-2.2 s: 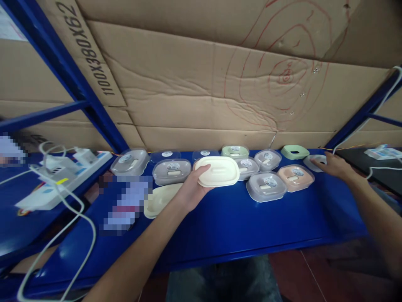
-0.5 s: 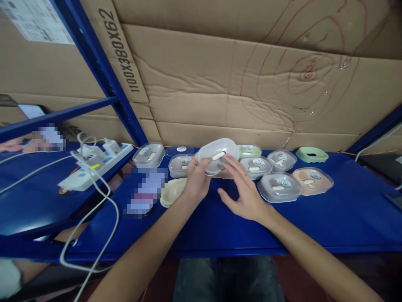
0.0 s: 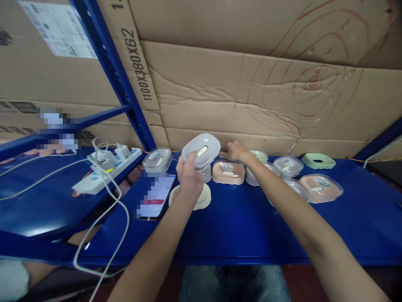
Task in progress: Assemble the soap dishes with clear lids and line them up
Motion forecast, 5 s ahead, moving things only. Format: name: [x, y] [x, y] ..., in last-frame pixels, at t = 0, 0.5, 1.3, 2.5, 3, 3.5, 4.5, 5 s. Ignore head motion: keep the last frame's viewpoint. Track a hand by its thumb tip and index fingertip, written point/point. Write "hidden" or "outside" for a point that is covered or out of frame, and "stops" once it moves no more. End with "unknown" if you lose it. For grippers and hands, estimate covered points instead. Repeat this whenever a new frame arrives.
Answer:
grey slotted soap dish top: [202, 151] [202, 150] [239, 167] [247, 167] [224, 140] [229, 156] [234, 154] [234, 154]
clear lid with sticker: hidden hidden [244, 164] [246, 163] [224, 137] [230, 154] [239, 153] [239, 153]
green slotted soap dish top: [318, 160] [318, 160] [318, 160] [318, 160] [318, 160] [318, 160] [324, 165] [339, 149]
left hand: [199, 150]/[192, 147] [195, 147]/[194, 143] [229, 155]/[233, 156] [235, 164]/[232, 156] [219, 132]/[217, 129] [224, 145]/[219, 142] [199, 210]/[205, 193] [205, 209]/[201, 195]

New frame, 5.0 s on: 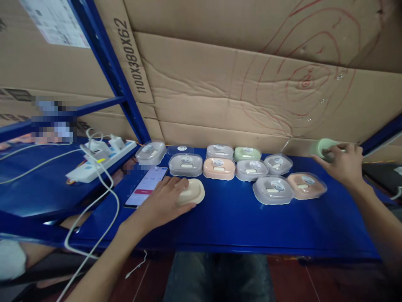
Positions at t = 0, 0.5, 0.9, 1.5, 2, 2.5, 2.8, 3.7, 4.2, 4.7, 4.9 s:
cream soap dish base: [190, 191] [217, 147] [218, 152] [224, 168] [222, 163] [220, 158] [218, 155] hidden hidden hidden hidden
green slotted soap dish top: [327, 150] [225, 170] [228, 175] [247, 163] [229, 176] [232, 171] [237, 162] [236, 164] [235, 164] stops
left hand: [193, 201]/[190, 188] [214, 142]/[221, 148] [227, 173]/[223, 150] [231, 186]/[227, 158] [233, 193]/[233, 154] [235, 192]/[230, 156] [230, 169]/[222, 146] [217, 149]/[224, 157] [216, 149]/[226, 158] [228, 165]/[225, 156] [224, 160]/[224, 155]
right hand: [313, 158]/[323, 157] [213, 187]/[224, 175] [218, 191]/[227, 174] [232, 181]/[247, 150] [216, 196]/[225, 163] [235, 162]/[237, 159] [242, 158]/[244, 155] [244, 159]/[246, 150] [246, 158]/[246, 149] [241, 159]/[244, 151] [243, 157]/[239, 157]

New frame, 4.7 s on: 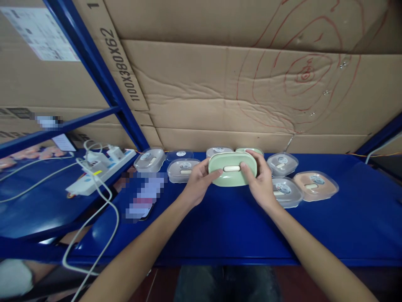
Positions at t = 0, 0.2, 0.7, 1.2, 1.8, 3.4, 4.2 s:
green slotted soap dish top: [232, 169] [231, 168] [242, 162] [241, 162] [241, 162] [238, 167] [240, 166]
clear lid with sticker: [181, 154] [181, 154] [183, 153] [194, 154] [223, 157] [230, 167] [234, 167]
left hand: [226, 169]/[224, 160] [222, 164]/[222, 158] [195, 147]/[183, 148] [202, 153]/[184, 149] [233, 157]/[220, 137] [238, 168]/[225, 151] [247, 174]/[226, 147]
right hand: [241, 162]/[243, 153] [242, 160]/[238, 159] [249, 155]/[250, 157] [249, 155]/[249, 156] [252, 156]/[249, 155] [249, 166]/[240, 157] [253, 170]/[242, 156]

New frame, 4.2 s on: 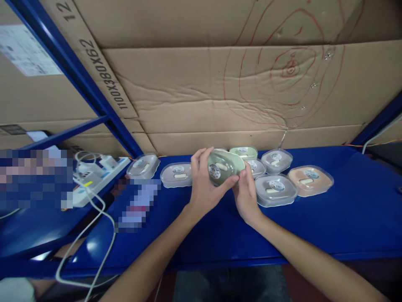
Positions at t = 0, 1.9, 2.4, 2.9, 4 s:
green slotted soap dish top: [227, 167] [180, 160] stops
clear lid with sticker: [220, 169] [180, 157] stops
grey soap dish with clear lid: [143, 168] [139, 168] hidden hidden [182, 159]
left hand: [236, 175]/[214, 149] [171, 147]/[160, 148] unknown
right hand: [241, 171]/[231, 157] [242, 156]/[232, 163] [238, 158]/[228, 168] [235, 159]/[228, 169] [272, 190]/[276, 168]

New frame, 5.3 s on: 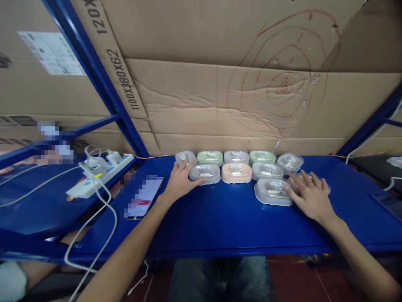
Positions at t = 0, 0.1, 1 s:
pink soap dish with clear lid: [311, 185] [312, 186] [314, 170]
left hand: [205, 179]/[196, 161] [203, 180]/[196, 163] [189, 165]/[184, 156]
right hand: [286, 187]/[289, 175] [289, 188]/[291, 176] [306, 163]/[314, 161]

